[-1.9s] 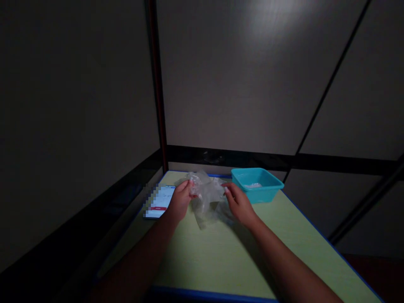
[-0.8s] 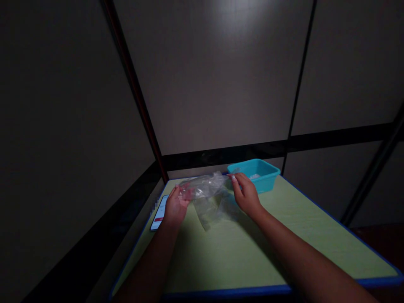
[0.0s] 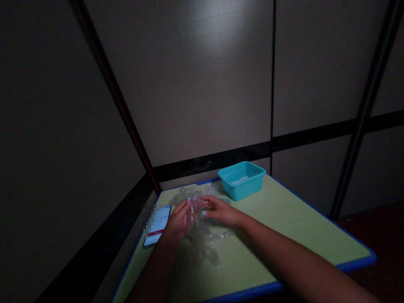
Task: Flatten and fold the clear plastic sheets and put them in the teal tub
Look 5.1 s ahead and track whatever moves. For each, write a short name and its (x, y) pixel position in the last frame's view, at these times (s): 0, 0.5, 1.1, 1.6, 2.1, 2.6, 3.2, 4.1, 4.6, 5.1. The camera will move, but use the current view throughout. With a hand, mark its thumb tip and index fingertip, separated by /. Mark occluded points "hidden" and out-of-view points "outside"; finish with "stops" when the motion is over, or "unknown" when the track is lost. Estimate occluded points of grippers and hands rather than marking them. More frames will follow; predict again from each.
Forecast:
clear plastic sheet: (201, 227) (212, 213) (214, 220) (204, 215) (208, 224) (210, 210) (213, 232) (197, 210) (194, 198) (184, 196)
left hand: (193, 201)/(192, 200) (188, 195)/(198, 200) (205, 208)/(203, 205) (190, 198)/(190, 201) (208, 207)/(202, 204) (194, 203)/(194, 205) (202, 208)/(203, 206) (177, 196)/(183, 200) (173, 196)/(178, 201) unknown
right hand: (203, 216)/(199, 203) (215, 187)/(218, 191) (217, 189)/(217, 191) (212, 192)/(214, 188) (213, 193)/(212, 183) (221, 185)/(220, 180) (210, 194)/(208, 198) (205, 209)/(211, 208) (212, 198)/(216, 199) (217, 207)/(223, 212)

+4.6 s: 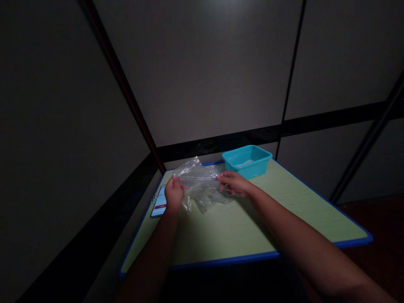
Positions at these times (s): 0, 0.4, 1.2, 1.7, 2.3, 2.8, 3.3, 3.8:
clear plastic sheet: (197, 178) (187, 176) (175, 171) (179, 173) (186, 173) (196, 173) stops
right hand: (215, 179)/(219, 180) (220, 188)/(225, 192) (213, 213)/(211, 213) (210, 180)/(210, 185) (206, 184)/(202, 180) (218, 170)/(219, 180) (229, 160)/(228, 171) (236, 154)/(235, 161)

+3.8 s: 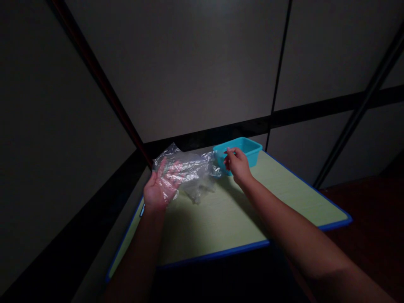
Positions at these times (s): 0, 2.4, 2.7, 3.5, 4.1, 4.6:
clear plastic sheet: (186, 171) (221, 211) (220, 212) (228, 214) (224, 219) (227, 223)
left hand: (156, 169)/(165, 158) (193, 183)/(194, 190) (196, 188)/(197, 185) (216, 209)/(215, 188) (219, 207)/(218, 190) (239, 220)/(231, 193)

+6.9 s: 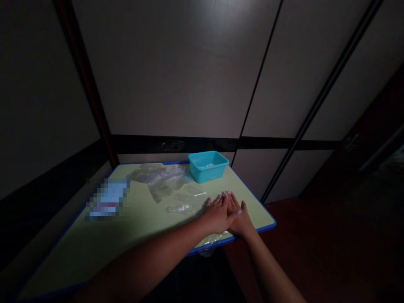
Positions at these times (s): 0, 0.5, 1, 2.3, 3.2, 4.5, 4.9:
clear plastic sheet: (203, 214) (209, 217) (205, 216) (203, 219) (204, 224) stops
left hand: (239, 212)/(229, 195) (218, 211)/(211, 197) (199, 204)/(193, 191) (200, 209)/(201, 196) (209, 219)/(211, 201) (201, 211)/(199, 193) (201, 209)/(199, 192)
right hand: (224, 217)/(224, 196) (215, 214)/(224, 194) (214, 213)/(223, 194) (212, 218)/(217, 196) (210, 222)/(212, 199) unknown

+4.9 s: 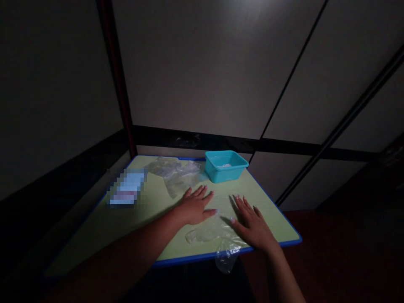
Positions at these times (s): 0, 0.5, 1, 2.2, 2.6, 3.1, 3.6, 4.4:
clear plastic sheet: (220, 224) (219, 224) (220, 223) (221, 219) (223, 220) (219, 214) (214, 214) (213, 215)
left hand: (217, 211)/(214, 192) (216, 215)/(215, 194) (216, 212)/(214, 191) (221, 214)/(224, 199) (219, 209)/(222, 200) (208, 196)/(209, 197) (198, 227)/(199, 218) (179, 231)/(183, 222)
right hand: (232, 220)/(235, 197) (232, 218)/(233, 200) (231, 218)/(235, 198) (239, 202)/(240, 191) (236, 202)/(240, 192) stops

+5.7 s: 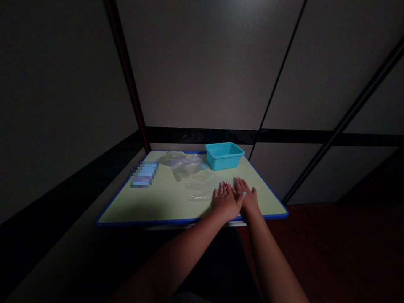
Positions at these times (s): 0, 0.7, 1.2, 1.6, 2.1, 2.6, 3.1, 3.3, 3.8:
left hand: (244, 193)/(228, 184) (227, 201)/(214, 187) (219, 204)/(211, 190) (202, 205)/(198, 189) (190, 203)/(183, 189) (208, 201)/(200, 184) (215, 190)/(214, 177) (206, 190)/(204, 178) (212, 194)/(213, 179)

